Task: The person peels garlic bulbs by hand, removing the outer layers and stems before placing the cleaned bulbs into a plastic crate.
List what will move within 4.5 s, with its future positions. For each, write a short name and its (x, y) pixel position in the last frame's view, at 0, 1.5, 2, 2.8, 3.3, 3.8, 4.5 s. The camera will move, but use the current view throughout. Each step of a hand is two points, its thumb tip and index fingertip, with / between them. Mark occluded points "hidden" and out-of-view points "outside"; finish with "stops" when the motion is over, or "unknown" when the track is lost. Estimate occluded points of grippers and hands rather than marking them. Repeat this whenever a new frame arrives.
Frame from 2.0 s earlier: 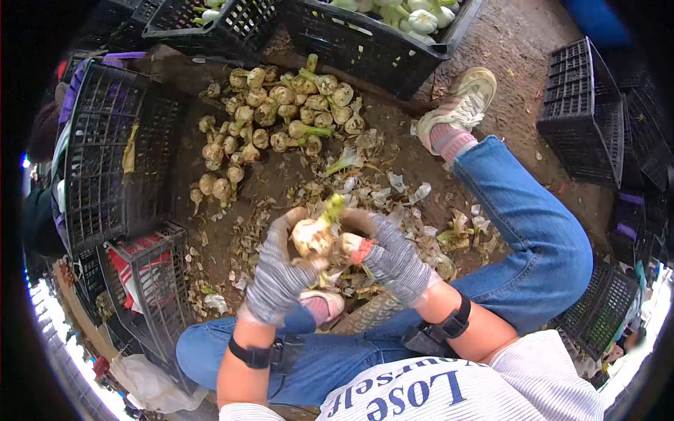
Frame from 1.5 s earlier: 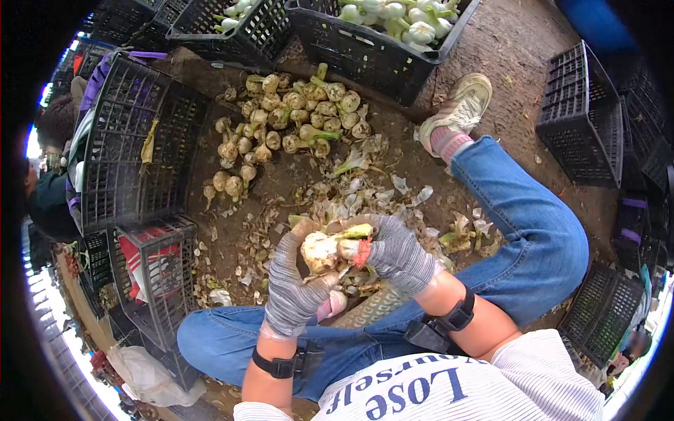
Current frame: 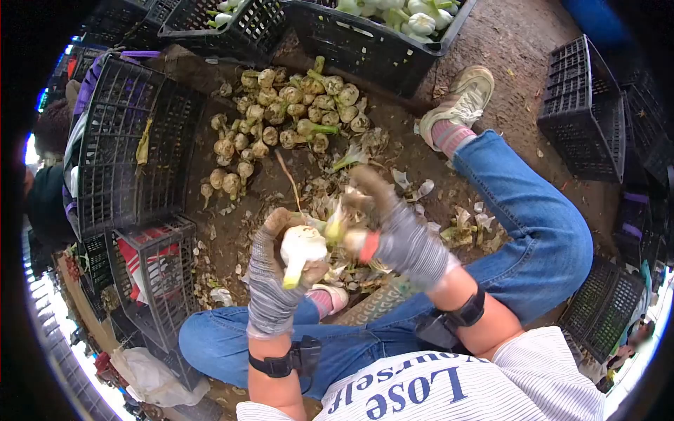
garlic bulb with green stem: (218, 179) hidden (225, 183) (309, 216) (325, 253) (322, 248) (317, 252)
garlic bulb with green stem: (232, 184) hidden (234, 185) (264, 193) (288, 199) stops
garlic bulb with green stem: (245, 169) hidden (247, 170) (278, 167) stops
left hand: (326, 265)/(287, 216) (228, 124)/(216, 117) (219, 165)/(215, 175) (321, 231)/(288, 196) (353, 279)/(311, 239) (345, 277)/(305, 233) (296, 237)/(321, 230)
right hand: (353, 230)/(353, 200) (341, 225)/(339, 217) (332, 214)/(335, 205) (348, 228)/(337, 207) (348, 250)/(336, 232) (342, 248)/(332, 233) (344, 259)/(336, 235)

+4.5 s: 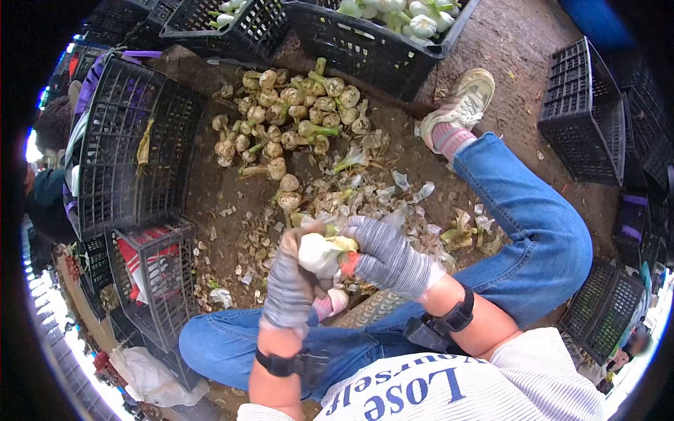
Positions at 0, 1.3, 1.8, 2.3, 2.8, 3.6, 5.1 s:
garlic bulb with green stem: (317, 254) (259, 209) (295, 167) (313, 289) (314, 295) (293, 273) (208, 119)
garlic bulb with green stem: (289, 183) (289, 183) (298, 207) (315, 249) (317, 257) (316, 242) (220, 82)
left hand: (296, 239)/(321, 232) (261, 187)/(260, 187) (289, 182)/(291, 160) (334, 278)/(296, 228) (331, 281)/(301, 238) (319, 255)/(307, 228) (174, 103)/(198, 100)
right hand: (344, 261)/(336, 237) (358, 228)/(358, 205) (352, 214)/(345, 202) (339, 245)/(330, 224) (344, 245)/(339, 234) (353, 241)/(335, 219) (350, 224)/(354, 209)

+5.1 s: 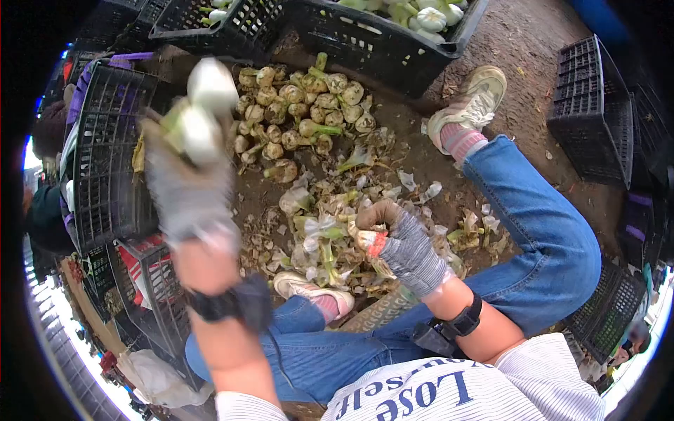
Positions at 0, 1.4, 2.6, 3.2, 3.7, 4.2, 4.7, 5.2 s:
garlic bulb with green stem: (292, 202) (326, 278) (324, 275) (326, 265) (328, 259) (324, 256) (331, 277) (304, 246)
left hand: (158, 122)/(186, 112) (369, 315)/(310, 268) (346, 309)/(306, 260) (335, 280)/(330, 251) (314, 288)/(299, 271) (334, 290)/(341, 277) (330, 312)/(315, 287) (271, 261)/(291, 242)
right hand: (359, 243)/(363, 226) (352, 277)/(343, 259) (359, 279)/(347, 263) (359, 267)/(344, 263) (442, 194)/(422, 188) (353, 278)/(350, 252) (362, 265)/(355, 250) (350, 275)/(347, 236)

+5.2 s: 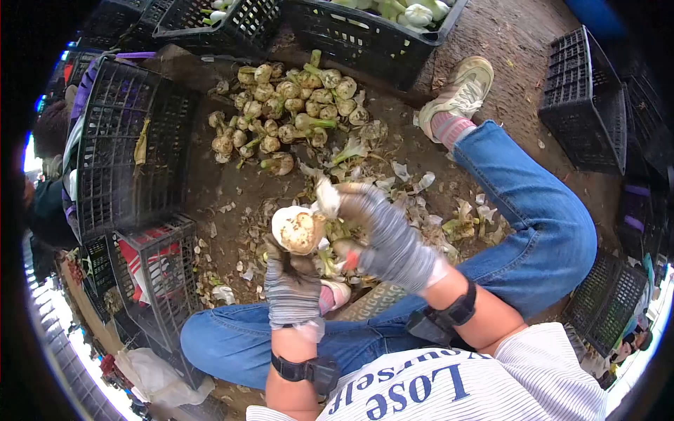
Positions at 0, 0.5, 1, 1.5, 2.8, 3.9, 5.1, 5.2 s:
garlic bulb with green stem: (298, 229) (308, 234) (274, 152) hidden hidden hidden hidden hidden
garlic bulb with green stem: (281, 163) (281, 163) (281, 164) (281, 164) (318, 259) (331, 259) (311, 233) (317, 237)
left hand: (264, 237)/(284, 221) (282, 235)/(303, 218) (226, 167)/(248, 148) (272, 155)/(275, 161) (348, 284)/(303, 223) (324, 288)/(313, 280) (324, 258)/(302, 254) (319, 261)/(298, 250)
right hand: (338, 244)/(334, 205) (374, 195)/(365, 173) (361, 192)/(361, 185) (353, 207)/(355, 193) (348, 250)/(337, 234) (385, 186)/(380, 168) (342, 246)/(343, 222) (341, 239)/(344, 221)

